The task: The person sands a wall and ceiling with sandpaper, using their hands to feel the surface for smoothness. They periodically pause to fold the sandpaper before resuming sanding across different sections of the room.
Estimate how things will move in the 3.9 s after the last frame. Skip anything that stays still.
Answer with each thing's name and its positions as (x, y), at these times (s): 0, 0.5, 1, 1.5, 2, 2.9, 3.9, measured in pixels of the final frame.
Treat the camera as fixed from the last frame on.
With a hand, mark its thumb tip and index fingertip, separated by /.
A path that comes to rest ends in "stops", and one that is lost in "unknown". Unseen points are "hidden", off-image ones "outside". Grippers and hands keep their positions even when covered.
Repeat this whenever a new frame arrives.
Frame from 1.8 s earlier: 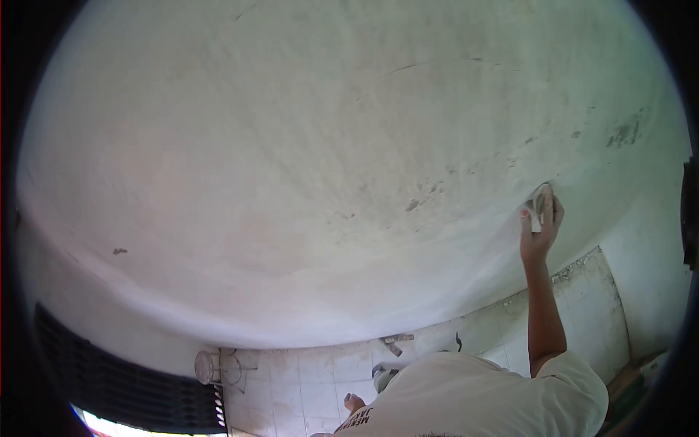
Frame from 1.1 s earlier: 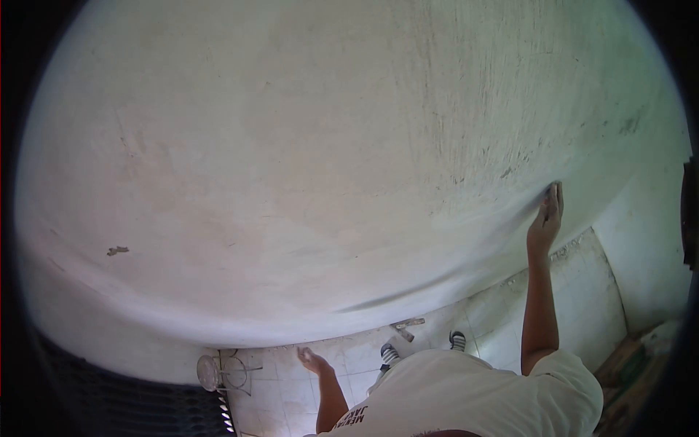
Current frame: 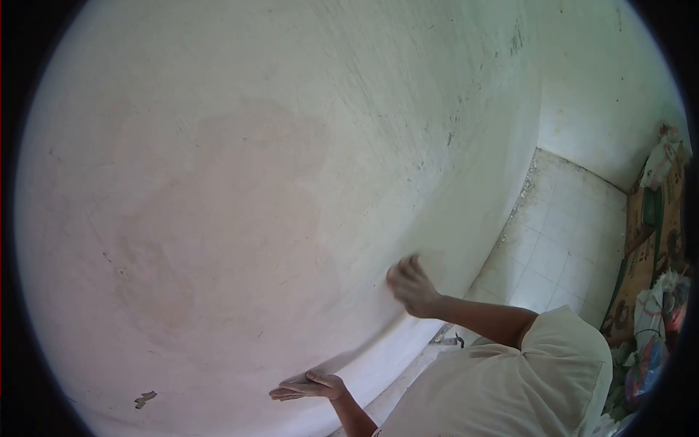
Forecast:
folded brown sandpaper: (398, 273) (452, 286) (409, 361) (383, 344) (340, 333) (311, 364) (337, 350)
left hand: (307, 375)/(279, 385) (337, 392)/(304, 393) (410, 359)/(395, 354) (389, 350)/(371, 342) (350, 328)/(324, 337) (315, 356)/(294, 378) (346, 342)/(319, 362)
right hand: (402, 295)/(387, 278) (452, 293)/(446, 283) (402, 362)/(394, 360) (428, 293)/(423, 288) (451, 160)/(453, 129) (448, 168)/(451, 136) (451, 173)/(453, 142)

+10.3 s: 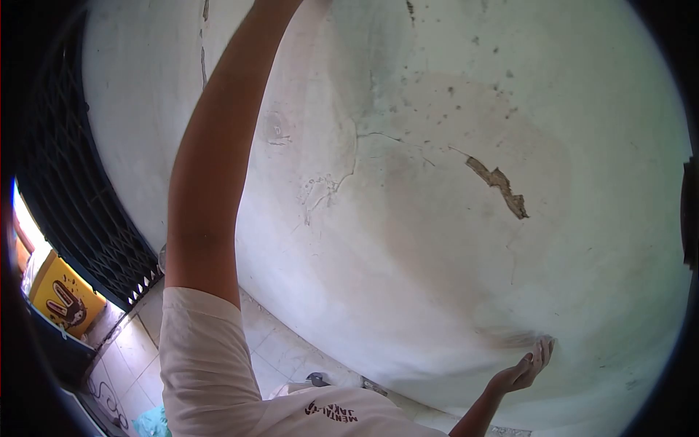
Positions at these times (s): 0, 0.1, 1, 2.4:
folded brown sandpaper: hidden hidden (407, 366) (589, 382)
left hand: outside outside (408, 359)/(410, 366) (479, 324)/(491, 303)
right hand: (532, 357)/(538, 342) (531, 360)/(535, 346) (418, 366)/(432, 355) (615, 359)/(627, 349)

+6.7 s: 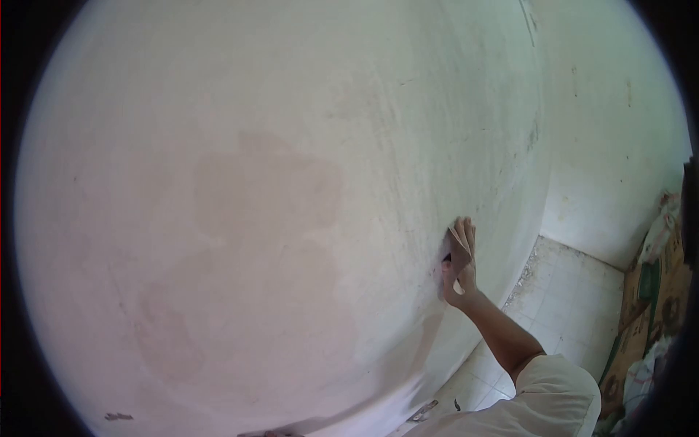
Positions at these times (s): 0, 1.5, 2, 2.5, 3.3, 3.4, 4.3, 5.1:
folded brown sandpaper: hidden (337, 399) (319, 411) (322, 412) (365, 330) (372, 337) (478, 264) (462, 289)

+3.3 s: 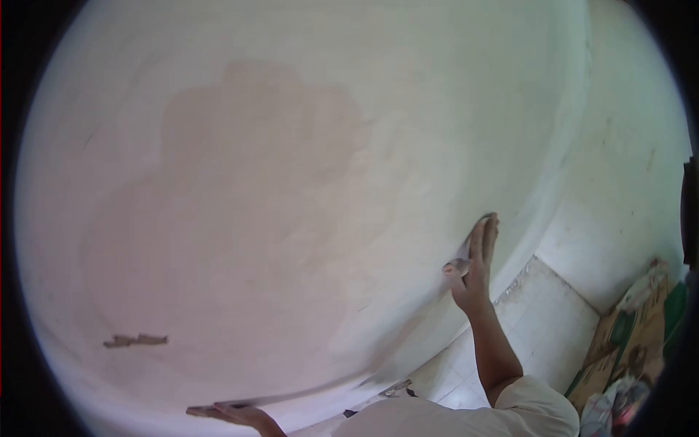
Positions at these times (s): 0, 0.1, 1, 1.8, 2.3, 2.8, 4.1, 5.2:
folded brown sandpaper: (467, 249) (462, 260) (514, 239) (502, 253) (500, 251) (520, 180) (494, 171) (522, 130)
left hand: (213, 405)/(190, 407) (221, 402)/(194, 403) (342, 361)/(301, 363) (333, 354)/(330, 356) (318, 369)/(284, 370) (315, 371)/(279, 373) (317, 374)/(280, 376) unknown
right hand: (438, 271)/(472, 227) (440, 277)/(471, 236) (508, 242)/(520, 230) (500, 268)/(502, 247) (494, 269)/(494, 249) (521, 203)/(508, 186) (502, 163)/(510, 166) (514, 140)/(511, 134)

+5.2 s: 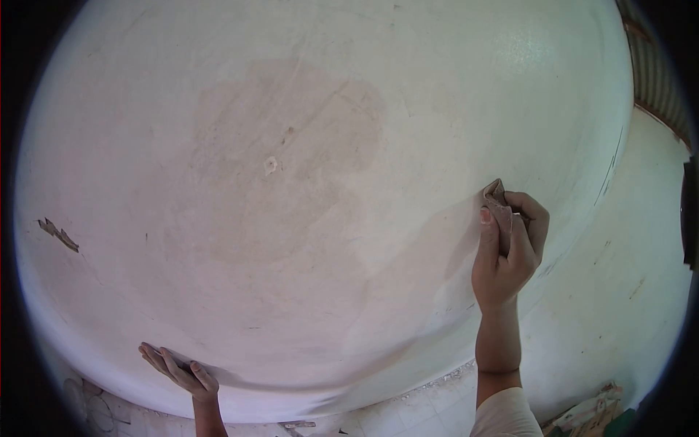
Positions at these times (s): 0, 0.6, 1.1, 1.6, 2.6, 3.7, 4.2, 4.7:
folded brown sandpaper: (498, 213) (322, 396) (353, 407) (284, 430) (337, 416) (302, 395) (326, 387) (231, 428)
right hand: (485, 222)/(483, 213) (333, 409)/(326, 402) (354, 408)/(349, 404) (287, 432)/(282, 426) (337, 415)/(343, 409) (301, 400)/(300, 393) (314, 392)/(315, 384) outside/(231, 430)

